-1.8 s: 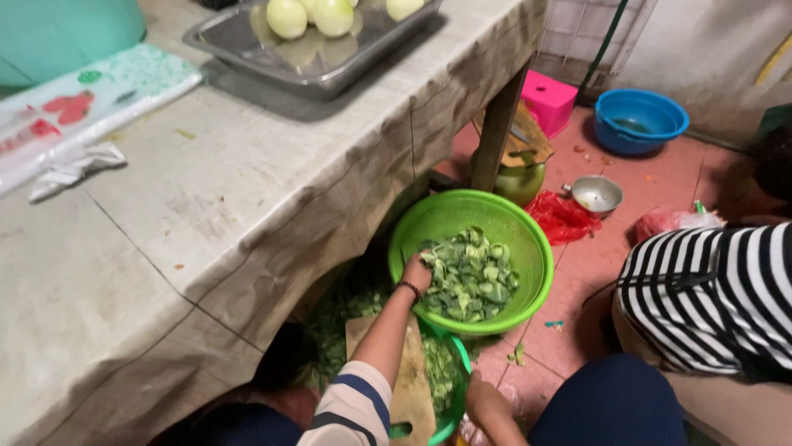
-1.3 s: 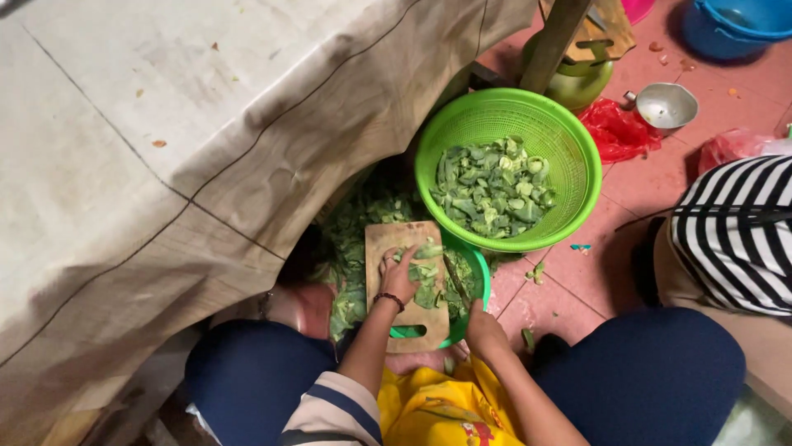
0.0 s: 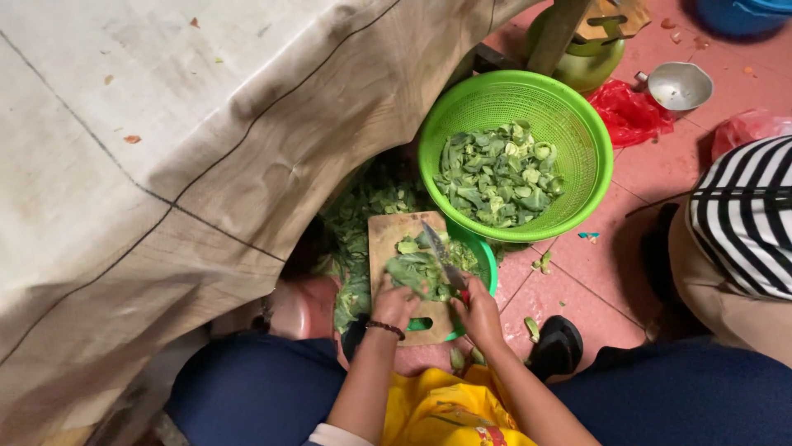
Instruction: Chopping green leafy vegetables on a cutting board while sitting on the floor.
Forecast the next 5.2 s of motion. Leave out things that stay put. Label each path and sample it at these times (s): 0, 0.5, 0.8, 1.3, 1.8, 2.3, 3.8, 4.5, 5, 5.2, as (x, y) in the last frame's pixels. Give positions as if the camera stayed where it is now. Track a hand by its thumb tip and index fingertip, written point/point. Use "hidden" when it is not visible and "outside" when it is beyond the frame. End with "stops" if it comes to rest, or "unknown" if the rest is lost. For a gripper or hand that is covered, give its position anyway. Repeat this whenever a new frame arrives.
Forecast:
red-handled kitchen knife: (447, 263) (495, 258) (477, 261) (483, 255) (473, 259) (486, 260) (496, 255) (492, 253) (495, 262) (479, 267)
bunch of green leaves: (418, 269) (426, 267) (432, 264) (433, 265) (433, 266) (441, 273) (455, 276) (461, 289) (474, 296) (462, 302)
left hand: (407, 285)/(396, 263) (423, 283)/(415, 278) (435, 280)/(430, 271) (450, 291)/(446, 279) (439, 282)/(432, 276) (447, 283)/(447, 280) (436, 238)/(436, 218) (444, 287)/(443, 281) (417, 279)/(419, 274) (413, 277)/(420, 274)
right hand: (453, 299)/(463, 279) (470, 285)/(480, 269) (463, 284)/(463, 278) (466, 278)/(467, 274) (460, 289)/(459, 271) (470, 285)/(467, 280) (479, 278)/(477, 274) (478, 278)/(476, 274) (480, 286)/(477, 279) (466, 290)/(462, 276)

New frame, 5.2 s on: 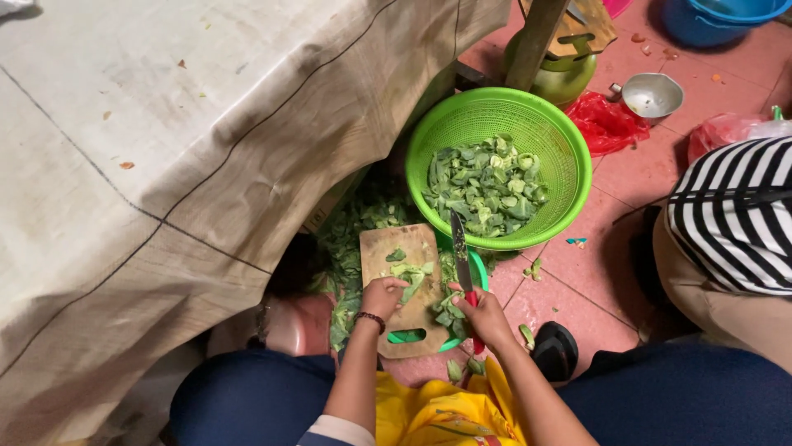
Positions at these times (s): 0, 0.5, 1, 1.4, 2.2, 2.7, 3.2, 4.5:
bunch of green leaves: (450, 312) (451, 307) (448, 304) (444, 308) (446, 314) (447, 317) (450, 321) (439, 326)
left hand: (401, 290)/(408, 286) (388, 235)/(395, 232) (426, 272)/(420, 272) (435, 298)/(431, 287) (401, 267)/(403, 261) (445, 299)/(447, 298) (401, 286)/(408, 275) (389, 286)/(387, 276)
right hand: (453, 300)/(449, 286) (457, 294)/(453, 280) (456, 292)/(455, 280) (449, 302)/(447, 285) (448, 302)/(447, 292) (453, 302)/(452, 295) (456, 303)/(457, 298) (446, 308)/(444, 303)

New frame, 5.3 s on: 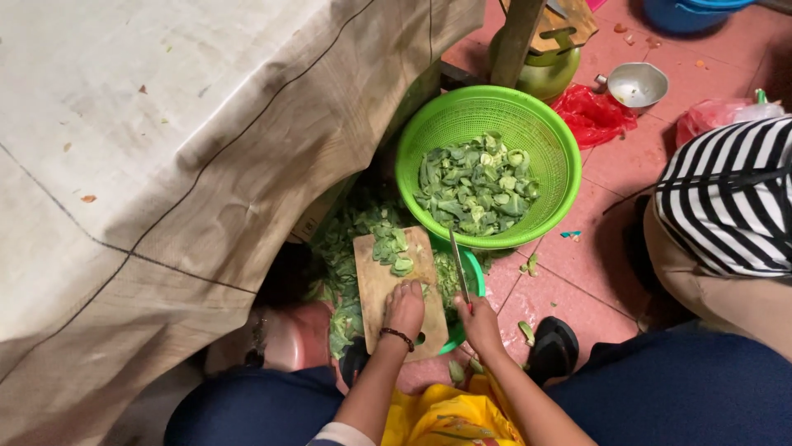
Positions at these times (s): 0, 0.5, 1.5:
red-handled kitchen knife: (462, 276) (454, 308) (450, 309)
right hand: (457, 299)/(458, 298) (458, 343)/(468, 328) (462, 342)/(469, 330)

